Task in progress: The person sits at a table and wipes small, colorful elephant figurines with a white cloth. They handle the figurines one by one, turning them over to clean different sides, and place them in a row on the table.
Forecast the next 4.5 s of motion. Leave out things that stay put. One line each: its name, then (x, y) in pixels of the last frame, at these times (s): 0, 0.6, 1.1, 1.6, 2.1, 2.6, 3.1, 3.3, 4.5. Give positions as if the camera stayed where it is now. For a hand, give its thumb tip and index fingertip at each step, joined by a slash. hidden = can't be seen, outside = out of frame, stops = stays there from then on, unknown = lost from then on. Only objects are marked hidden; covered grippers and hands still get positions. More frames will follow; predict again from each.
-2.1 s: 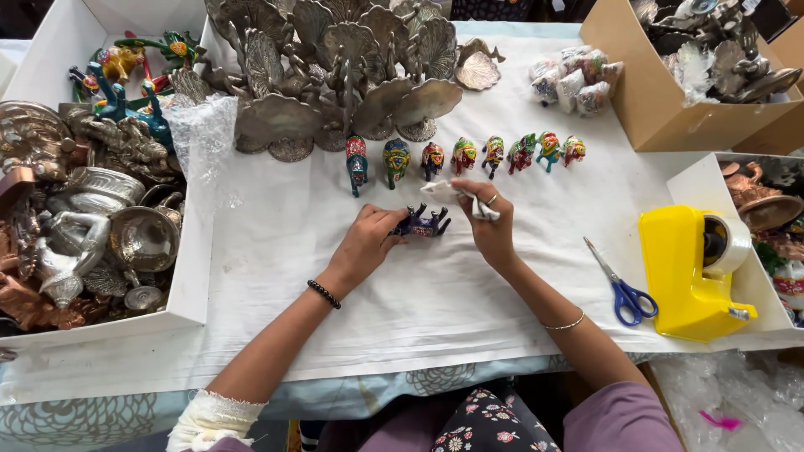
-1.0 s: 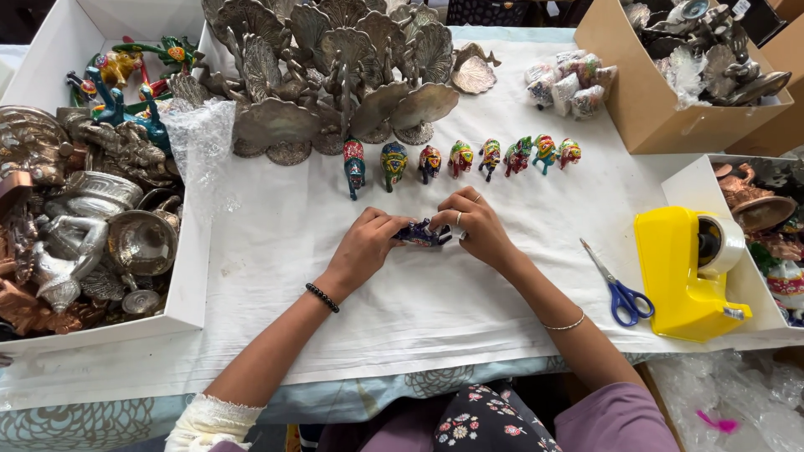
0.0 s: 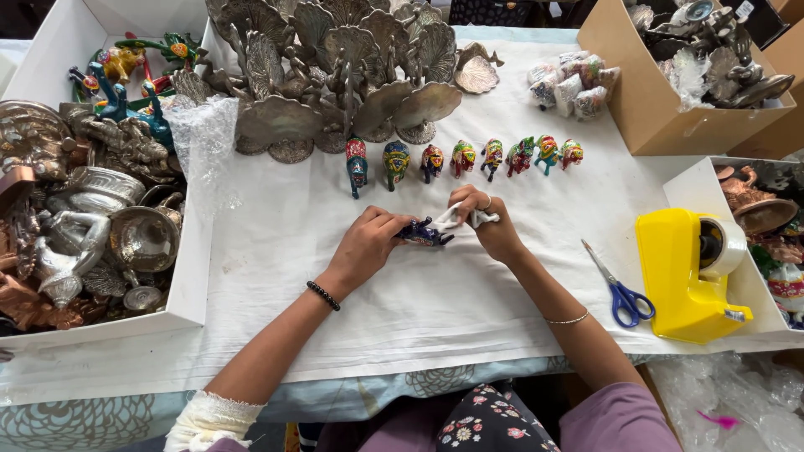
small white wiping cloth: (462, 217) (441, 233) (456, 223) (449, 207) (437, 234) (432, 245) (455, 244) (450, 223) (458, 203)
left hand: (401, 242)/(411, 219) (404, 246)/(414, 223) (403, 245)/(411, 222) (407, 248)/(403, 217) (410, 250)/(417, 214) (403, 249)/(406, 222) (401, 245)/(405, 221) (403, 246)/(407, 224) (411, 247)/(412, 202)
right hand: (457, 219)/(464, 225) (452, 234)/(432, 227) (472, 226)/(441, 222) (444, 214)/(448, 198) (432, 238)/(429, 221) (446, 254)/(426, 243) (472, 257)/(444, 249) (457, 223)/(452, 219) (461, 204)/(456, 194)

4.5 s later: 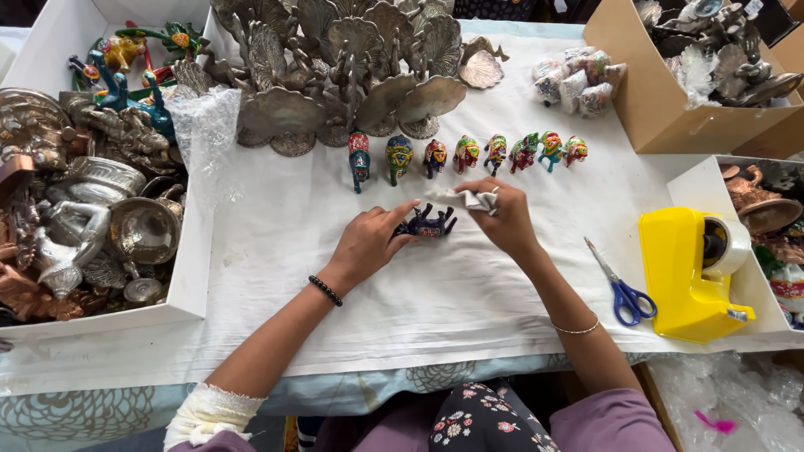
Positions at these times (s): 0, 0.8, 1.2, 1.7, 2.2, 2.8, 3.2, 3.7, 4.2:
dark blue painted elephant figurine: (425, 225) (427, 227) (425, 227) (410, 227) (406, 229) (413, 237) (415, 232) (416, 230) (412, 220)
small white wiping cloth: (462, 198) (462, 204) (471, 207) (444, 212) (428, 230) stops
left hand: (414, 242)/(417, 197) (415, 242)/(423, 197) (414, 242)/(419, 200) (414, 241)/(404, 210) (411, 244)/(407, 210) (417, 251)/(421, 223) (419, 249)/(419, 217) (414, 246)/(419, 213) (411, 239)/(404, 196)
right hand: (466, 200)/(461, 189) (468, 205)/(454, 195) (471, 216)/(457, 215) (444, 217)/(438, 200) (423, 247)/(418, 201) (428, 252)/(420, 210) (427, 246)/(423, 222) (424, 252)/(418, 208) (430, 254)/(417, 211)

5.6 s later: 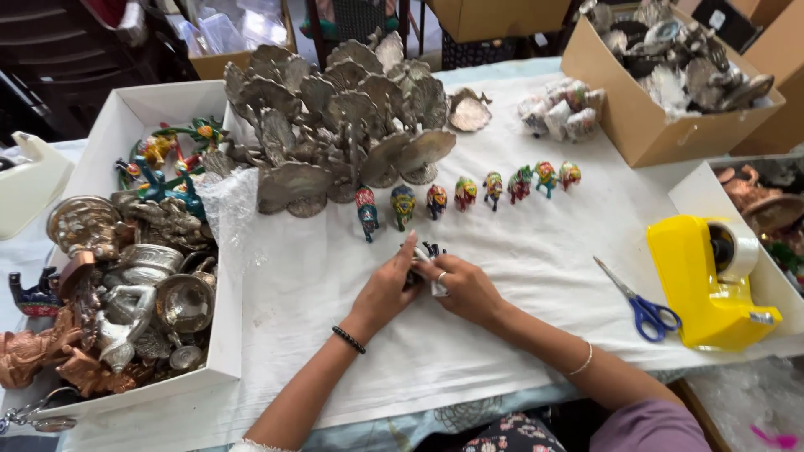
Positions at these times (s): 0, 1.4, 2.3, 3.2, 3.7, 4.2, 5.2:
dark blue painted elephant figurine: (420, 265) (432, 274) (440, 268) (426, 275) (440, 276) (450, 283) (434, 279)
small white wiping cloth: (433, 276) (449, 265) (456, 266) (413, 251) (462, 265) (464, 260) (435, 250)
left hand: (420, 287)/(411, 230) (431, 288)/(431, 274) (429, 292)/(433, 261) (415, 268)/(401, 264) (433, 284)/(422, 258) (418, 282)/(435, 262) (427, 279)/(411, 287)
right hand: (434, 290)/(414, 266) (440, 265)/(441, 255) (446, 255)/(442, 246) (426, 288)/(417, 251) (443, 258)/(455, 268) (447, 250)/(448, 257) (445, 256)/(439, 246)

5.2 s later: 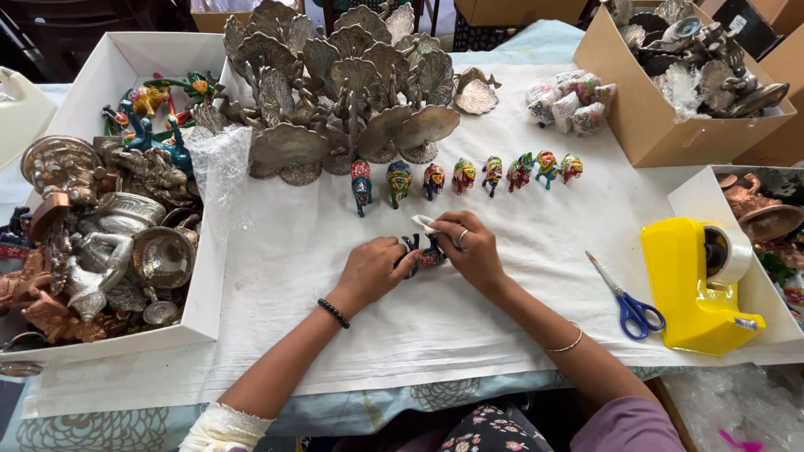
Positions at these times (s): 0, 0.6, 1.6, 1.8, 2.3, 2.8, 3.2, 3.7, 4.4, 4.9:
dark blue painted elephant figurine: (425, 256) (420, 251) (417, 241) (413, 248) (408, 251) (411, 247) (410, 250) (409, 253) (411, 249) (408, 256)
small white wiping cloth: (428, 226) (431, 229) (412, 257) (432, 233) (419, 231) (409, 243) (416, 244) (424, 228) (425, 224) (418, 233)
left hand: (418, 255)/(401, 263) (417, 268)/(410, 237) (416, 278)/(407, 213) (421, 274)/(404, 209) (418, 274)/(405, 210) (418, 276)/(407, 211) (421, 272)/(412, 213) (421, 274)/(413, 213) (420, 262)/(414, 224) (416, 262)/(413, 214)
right hand: (438, 234)/(433, 223) (438, 234)/(434, 224) (414, 274)/(403, 265) (438, 235)/(434, 226) (426, 248)/(421, 239) (417, 261)/(410, 255) (420, 257)/(418, 252) (430, 244)/(427, 235) (432, 236)/(429, 225) (425, 251)/(420, 240)

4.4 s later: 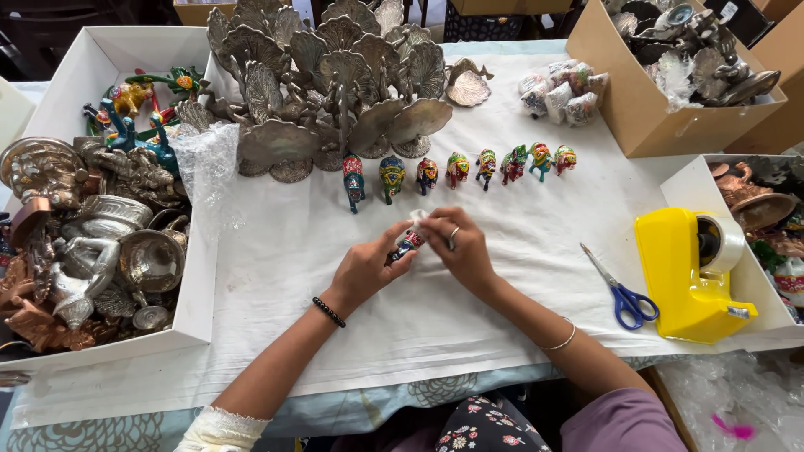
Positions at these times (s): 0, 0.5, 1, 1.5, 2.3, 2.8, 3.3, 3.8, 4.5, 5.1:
dark blue painted elephant figurine: (404, 245) (402, 253) (414, 232) (413, 234) (401, 239) (311, 214) (321, 187) (325, 192) (332, 199) (336, 191)
small white wiping cloth: (418, 220) (411, 229) (400, 229) (400, 235) (434, 248) (413, 269) (411, 271) (410, 271) (421, 271) (454, 227)
left hand: (414, 258)/(407, 220) (410, 258)/(405, 210) (393, 232)/(396, 208) (393, 230)/(399, 215) (389, 228)/(394, 225) (298, 189)/(305, 204) (339, 202)/(328, 198) (338, 205)/(324, 184) (346, 217)/(324, 188) (375, 258)/(369, 250)
right hand: (425, 232)/(423, 220) (419, 247)/(413, 236) (407, 256)/(400, 243) (410, 260)/(398, 252) (412, 258)/(415, 244) (410, 260)/(411, 260) (406, 262)/(407, 261) (404, 262)/(409, 260) (417, 261)/(420, 258) (453, 218)/(453, 214)

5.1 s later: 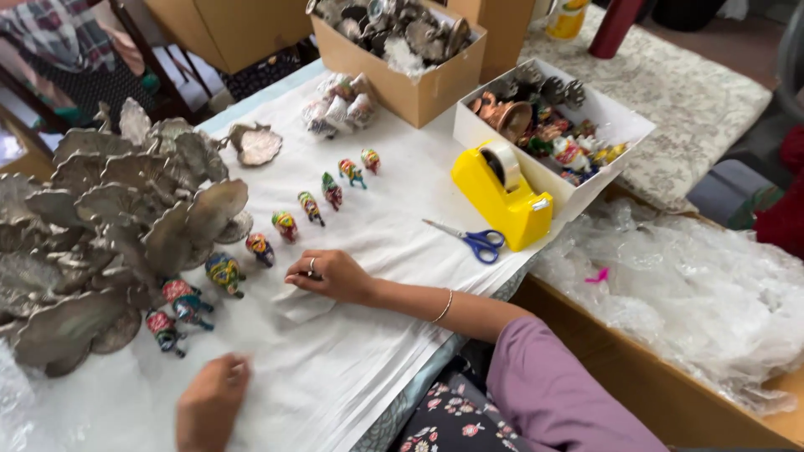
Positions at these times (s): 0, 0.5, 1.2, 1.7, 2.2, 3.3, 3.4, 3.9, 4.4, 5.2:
small white wiping cloth: (297, 289) (336, 277) (345, 271) (342, 269) (312, 285) (287, 319) (294, 281) (294, 265) (286, 276) (276, 303)
purple and orange elephant figurine: hidden hidden hidden (552, 126) (589, 57) (258, 304) (272, 303) (292, 332) (293, 347) (258, 311)
left hand: (246, 363)/(233, 361) (329, 289)/(321, 276) (337, 283)/(327, 279) (337, 283)/(328, 277) (314, 303)/(314, 302) (279, 311)/(288, 303) (265, 308)/(272, 290) (276, 319)/(279, 297) (281, 327)/(268, 288) (267, 312)/(263, 293)
right hand: (289, 283)/(289, 277) (337, 257)/(327, 249) (559, 144)/(557, 135) (560, 140)/(560, 126) (560, 80)/(581, 86) (285, 314)/(262, 311) (298, 257)/(289, 247) (302, 257)/(297, 218) (295, 270)/(290, 240) (300, 340)/(284, 318)

